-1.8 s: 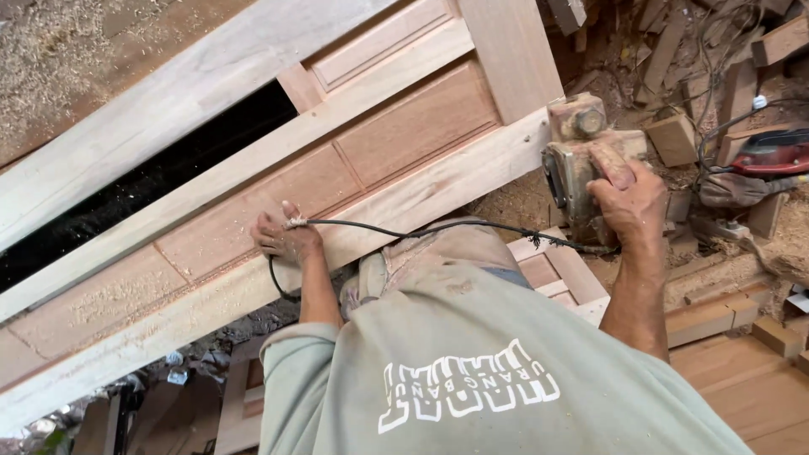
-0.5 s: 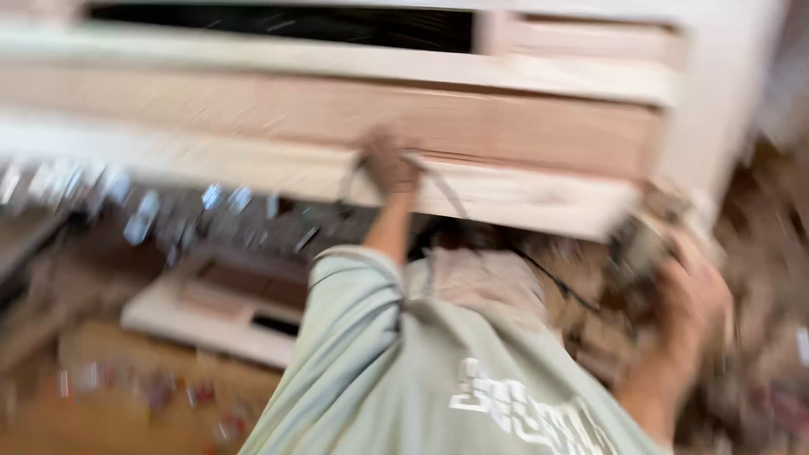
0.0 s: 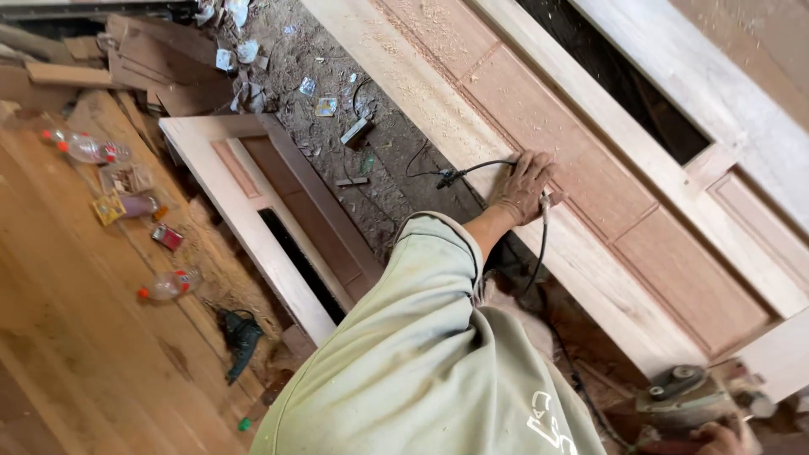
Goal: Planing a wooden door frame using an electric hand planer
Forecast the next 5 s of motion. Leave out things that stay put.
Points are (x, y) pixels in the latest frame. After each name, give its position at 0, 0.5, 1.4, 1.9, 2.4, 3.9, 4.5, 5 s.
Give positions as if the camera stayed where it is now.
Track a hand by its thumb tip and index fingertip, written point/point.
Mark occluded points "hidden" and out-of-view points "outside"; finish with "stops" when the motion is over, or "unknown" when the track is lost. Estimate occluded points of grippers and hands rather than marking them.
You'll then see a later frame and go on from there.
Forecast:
dusty electric hand planer: (686, 410) (694, 408) (724, 410) outside (715, 412) (798, 322) (707, 411) outside
black power cord with taped splice: (545, 234) (529, 235) (515, 276) (553, 291) (566, 272) (564, 277) (572, 272) (579, 283)
left hand: (558, 197)/(555, 167) (548, 199)/(543, 173) (556, 207)/(554, 193) (599, 215)/(590, 202) (597, 198)/(581, 175) (599, 198)/(583, 174) (604, 196)/(593, 173) (606, 201)/(592, 180)

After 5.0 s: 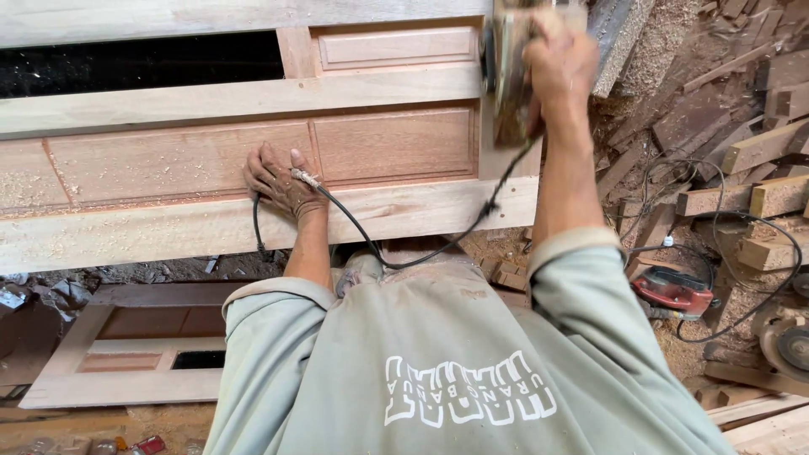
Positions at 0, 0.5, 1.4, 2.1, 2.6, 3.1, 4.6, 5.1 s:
dusty electric hand planer: (525, 63) (537, 171) (539, 45) (502, 190) (499, 77) (513, 118) (515, 89) (428, 86)
black power cord with taped splice: (354, 224) (349, 220) (362, 222) (344, 215) (344, 215) (350, 215) (412, 227) (442, 278)
left hand: (291, 152)/(265, 146) (288, 148)/(262, 140) (290, 150)/(263, 142) (289, 145)/(266, 138) (289, 149)/(265, 144) (292, 143)/(267, 139) (338, 181)/(316, 170) (384, 233)/(372, 225)
right hand: (540, 49)/(538, 51) (529, 196)/(546, 192) (553, 27)/(570, 30) (492, 211)/(507, 210) (507, 81)/(513, 71) (519, 131)/(526, 120) (548, 110)/(546, 87) (455, 99)/(461, 84)

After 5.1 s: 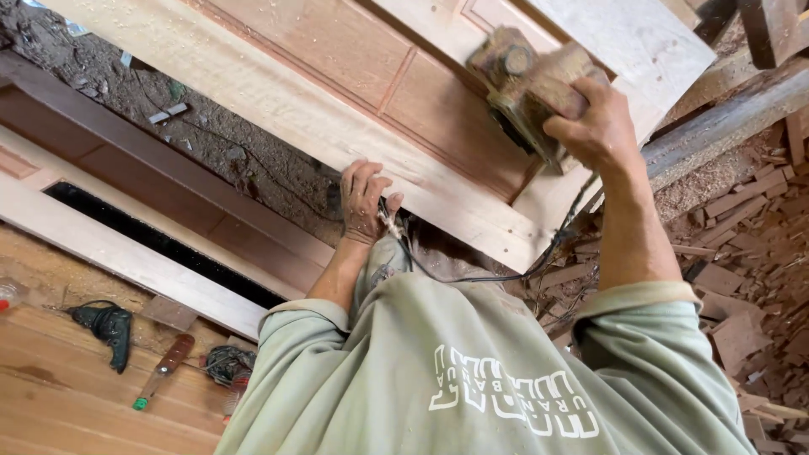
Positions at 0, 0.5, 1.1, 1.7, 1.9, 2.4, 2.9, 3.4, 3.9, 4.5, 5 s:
dusty electric hand planer: (533, 95) (469, 58) (580, 321) (536, 269) (533, 233) (549, 198) (577, 169) (563, 196) (564, 214) (647, 145) (579, 223)
black power cord with taped splice: (423, 269) (328, 279) (389, 241) (343, 149) (352, 126) (359, 124) (360, 131) (361, 130) (367, 137) (380, 146) (370, 143)
left hand: (401, 194)/(389, 180) (264, 198)/(300, 172) (357, 105)/(369, 90) (372, 0)/outside (379, 7)/outside (386, 13)/outside (385, 8)/outside (383, 15)/outside (380, 12)/outside (380, 9)/outside (377, 16)/outside
right hand: (549, 122)/(560, 114) (483, 85)/(483, 78) (575, 330)/(585, 334) (534, 280)/(544, 277) (527, 241)/(530, 245) (540, 209)/(546, 215) (566, 173)/(569, 185) (559, 202)/(565, 209) (565, 229)/(564, 229) (668, 142)/(674, 135) (580, 238)/(581, 241)

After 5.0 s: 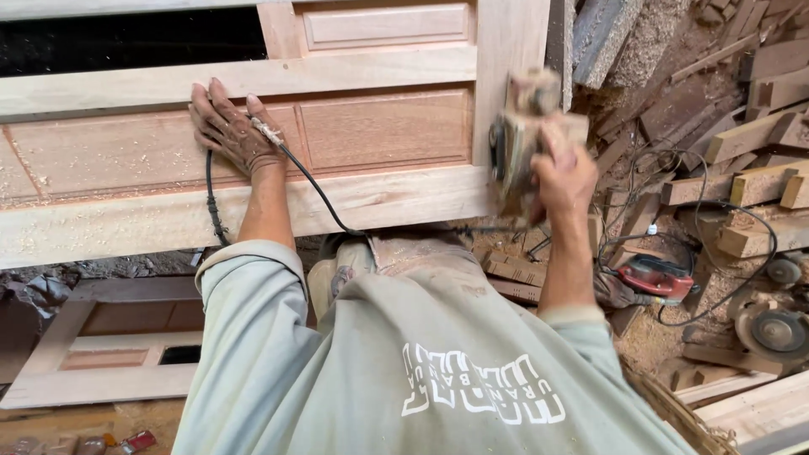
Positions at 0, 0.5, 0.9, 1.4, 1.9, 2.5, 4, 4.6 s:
dusty electric hand planer: (533, 142) (536, 136) (566, 251) (562, 215) (450, 211) (533, 207) (581, 217) (470, 210)
black power cord with taped splice: (320, 193) (322, 190) (375, 255) (429, 295) (399, 316) (416, 314) (466, 331) (411, 339)
left hand: (249, 98)/(212, 80) (250, 95)/(212, 77) (332, 175)/(314, 155) (372, 249)/(362, 238) (351, 276)/(343, 259) (376, 273)/(361, 254) (423, 297)/(407, 267) (358, 303)/(347, 282)
right hand: (542, 155)/(547, 156) (552, 151)/(552, 141) (575, 276)/(585, 260) (577, 254)/(580, 235) (463, 247)/(461, 224) (547, 247)/(548, 224) (604, 250)/(606, 239) (491, 248)/(490, 230)

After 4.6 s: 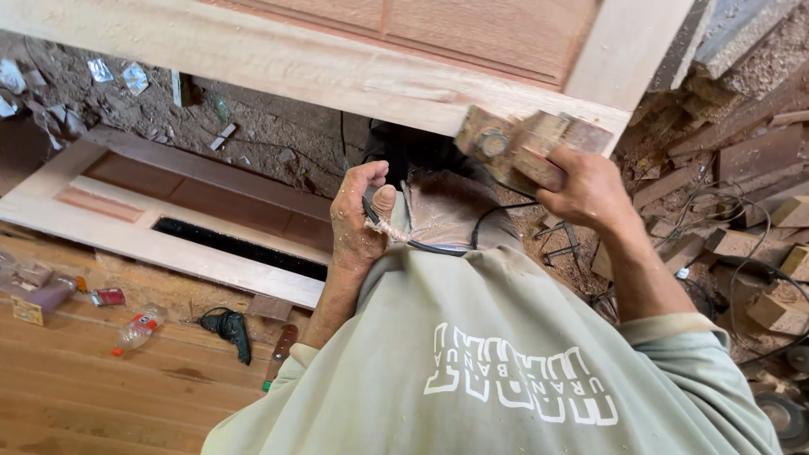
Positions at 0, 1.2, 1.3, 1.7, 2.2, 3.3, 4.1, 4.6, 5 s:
dusty electric hand planer: (531, 149) (640, 170) (625, 154) (480, 108) (545, 169) (564, 140) (617, 39) outside (606, 107)
black power cord with taped splice: (430, 248) (462, 237) (468, 236) (404, 217) (332, 204) (395, 125) (406, 118) (409, 135) (392, 126)
left hand: (389, 185)/(382, 165) (427, 171)/(420, 146) (434, 169)/(426, 147) (386, 156)/(382, 137) (240, 72)/(301, 38) (419, 19)/outside (420, 27)/outside (418, 25)/outside (411, 19)/outside
right hand: (539, 197)/(545, 178) (653, 212)/(653, 192) (644, 201)/(644, 180) (489, 140)/(496, 116) (539, 196)/(559, 173) (551, 156)/(561, 161) (614, 56)/(622, 57) (656, 13)/(648, 11) (594, 130)/(607, 131)

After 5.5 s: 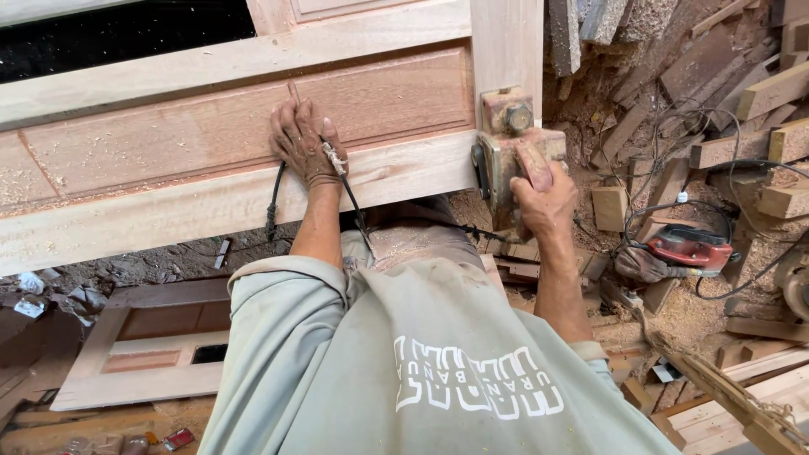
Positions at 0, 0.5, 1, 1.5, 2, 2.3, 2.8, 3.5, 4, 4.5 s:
dusty electric hand planer: (518, 158) (515, 53) (513, 51) (535, 157) (518, 1) (540, 52) (550, 138) (566, 5) (621, 116) (574, 119)
black power cord with taped splice: (356, 212) (362, 208) (358, 217) (362, 210) (368, 207) (367, 213) (364, 203) (380, 213) (465, 248) (479, 261)
left hand: (329, 121)/(309, 101) (332, 126)/(312, 108) (325, 127)/(314, 107) (323, 122)/(308, 106) (325, 124)/(309, 108) (327, 122)/(310, 106) (325, 122)/(307, 106) (325, 126)/(312, 112) (396, 190)/(390, 181) (397, 214)/(395, 203)
right hand: (516, 183)/(530, 181) (522, 62)/(527, 60) (533, 48)/(541, 43) (525, 180)/(543, 180) outside (542, 64)/(556, 54) (540, 163)/(558, 160) outside (652, 146)/(655, 136) (599, 157)/(597, 134)

